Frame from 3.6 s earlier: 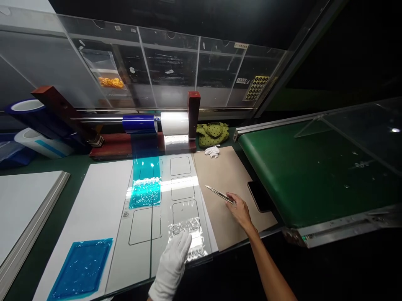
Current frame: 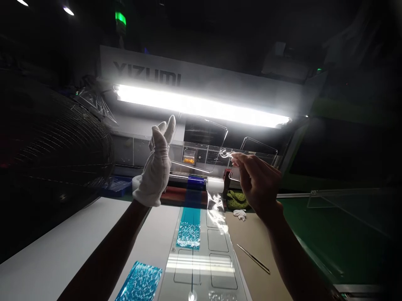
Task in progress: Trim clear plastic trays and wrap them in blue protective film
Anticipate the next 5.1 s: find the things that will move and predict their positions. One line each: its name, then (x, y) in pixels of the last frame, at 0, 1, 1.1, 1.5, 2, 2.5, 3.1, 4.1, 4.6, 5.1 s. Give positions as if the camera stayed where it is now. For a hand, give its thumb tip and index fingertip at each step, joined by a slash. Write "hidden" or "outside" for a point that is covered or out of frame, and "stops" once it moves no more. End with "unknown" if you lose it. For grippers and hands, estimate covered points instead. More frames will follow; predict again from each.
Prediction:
slim trimming knife: (254, 258) (254, 258) (254, 258) (254, 258) (254, 258) (254, 258) (254, 258) (254, 258) (254, 258) (249, 249)
clear plastic tray: (200, 147) (183, 133) (186, 133) (193, 195) (190, 233) (176, 247) (184, 246) (209, 253) (212, 280) (215, 271)
clear plastic tray: (258, 159) (278, 154) (279, 155) (248, 182) (227, 227) (221, 242) (220, 240) (252, 243) (240, 227) (239, 231)
clear plastic sprue: (227, 155) (246, 152) (249, 153) (228, 191) (208, 222) (198, 236) hidden (233, 220) hidden hidden
right hand: (236, 162)/(230, 158) (256, 164)/(249, 155) (260, 164)/(252, 156) (235, 194)/(229, 194) (218, 237)/(216, 213) (226, 277)/(215, 212) (226, 261)/(208, 208) (262, 263)/(248, 221) (240, 237)/(241, 217) (249, 245)/(247, 248)

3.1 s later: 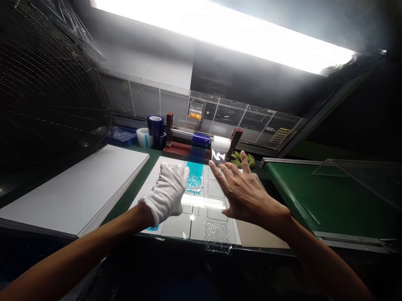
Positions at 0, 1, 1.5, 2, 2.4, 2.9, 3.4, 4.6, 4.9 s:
slim trimming knife: (246, 205) (246, 205) (246, 205) (242, 198) (231, 222) (217, 246) (218, 251) (248, 213) (251, 218)
clear plastic tray: (183, 192) (202, 206) (201, 223) (204, 219) (209, 235) (201, 262) (204, 263) (198, 234) (218, 233)
clear plastic tray: (220, 192) (248, 196) (237, 182) (236, 185) stops
left hand: (178, 202)/(183, 174) (214, 213)/(208, 186) (213, 214)/(211, 208) (221, 219)/(210, 202) (223, 260)/(213, 200) (208, 300)/(207, 214) outside/(215, 217) (185, 211)/(215, 223) (200, 207)/(228, 218)
right hand: (223, 209)/(212, 161) (254, 211)/(249, 179) (236, 190)/(240, 175) (242, 196)/(240, 198) (235, 220)/(229, 233) outside/(209, 256) outside/(212, 263) (250, 213)/(250, 205) (224, 236)/(227, 200)

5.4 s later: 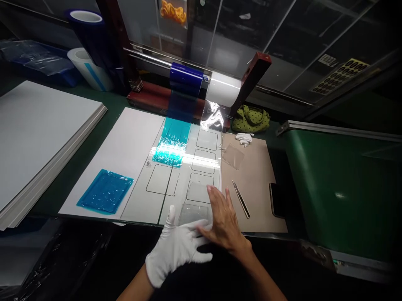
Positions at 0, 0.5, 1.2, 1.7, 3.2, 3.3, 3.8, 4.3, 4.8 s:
clear plastic tray: (198, 219) (199, 188) stops
clear plastic tray: (233, 156) (233, 156) (233, 155) (233, 183) (167, 269) (171, 264) (164, 267) (162, 234) (166, 225)
clear plastic sprue: hidden (220, 150) (224, 148) (235, 181) outside outside (216, 277) outside hidden
left hand: (175, 208)/(210, 219) (175, 236)/(201, 242) (178, 226)/(208, 234) (214, 281)/(194, 207) outside/(156, 265) outside/(172, 257) outside/(170, 262) (151, 272)/(167, 212) (164, 233)/(178, 207)
right hand: (199, 223)/(207, 189) (199, 197)/(203, 175) (225, 148)/(230, 143) (246, 183)/(240, 182) (180, 274)/(167, 282) (178, 279)/(170, 278) (233, 252)/(225, 250) (322, 300)/outside (270, 240)/(265, 242)

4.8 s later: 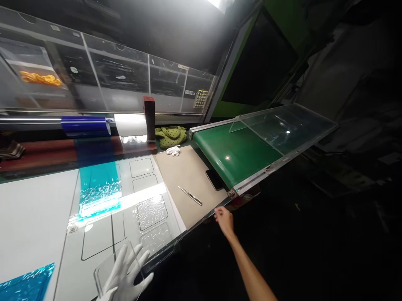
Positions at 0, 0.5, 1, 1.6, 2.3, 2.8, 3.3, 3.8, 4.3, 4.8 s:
slim trimming knife: (190, 196) (183, 191) (132, 293) outside outside (184, 199) (193, 198) stops
clear plastic tray: (119, 271) (99, 293) outside outside outside outside (136, 280) (135, 265) (149, 240) (147, 186)
left hand: (110, 273)/(126, 243) outside/(120, 249) outside/(71, 300) outside outside outside/(68, 294) outside/(104, 253) (145, 289)/(101, 244) unknown
right hand: (215, 209)/(214, 213) (182, 191)/(182, 190) outside unknown

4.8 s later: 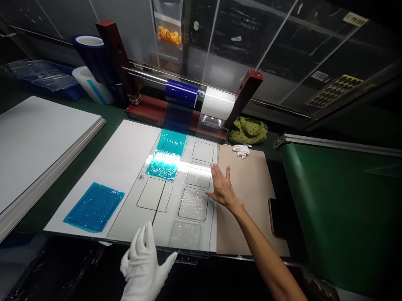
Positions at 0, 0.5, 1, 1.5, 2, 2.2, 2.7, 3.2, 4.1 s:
slim trimming knife: (241, 222) (241, 222) (241, 222) (241, 222) (241, 222) (241, 222) (241, 222) (241, 222) (203, 224)
blue protective film: (168, 152) (168, 152) (169, 152) (170, 153) (168, 153) (163, 162) (158, 190) (159, 175) (159, 175)
left hand: (170, 245)/(147, 223) (172, 239)/(151, 220) (158, 162)/(150, 157) (158, 145)/(155, 145) (143, 177)/(142, 171) (126, 195)/(128, 187) (98, 273)/(83, 281) (102, 270)/(105, 265) (160, 236)/(174, 223)

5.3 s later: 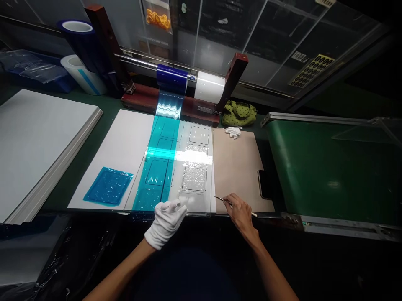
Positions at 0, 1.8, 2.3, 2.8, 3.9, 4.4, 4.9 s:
slim trimming knife: (234, 205) (203, 166) (207, 165) (227, 186) (220, 190) (214, 200) (195, 193)
clear plastic tray: (195, 178) (195, 178) (195, 178) (194, 177) (165, 138) (165, 135) (163, 132)
clear plastic tray with film: (190, 201) (159, 172) stops
left hand: (182, 211)/(183, 208) (178, 164)/(181, 166) unknown
right hand: (227, 201)/(223, 201) (194, 164)/(193, 167) (201, 162)/(202, 168) (220, 183)/(219, 184) (219, 189)/(217, 192) (212, 197)/(213, 201) (194, 196)/(190, 187)

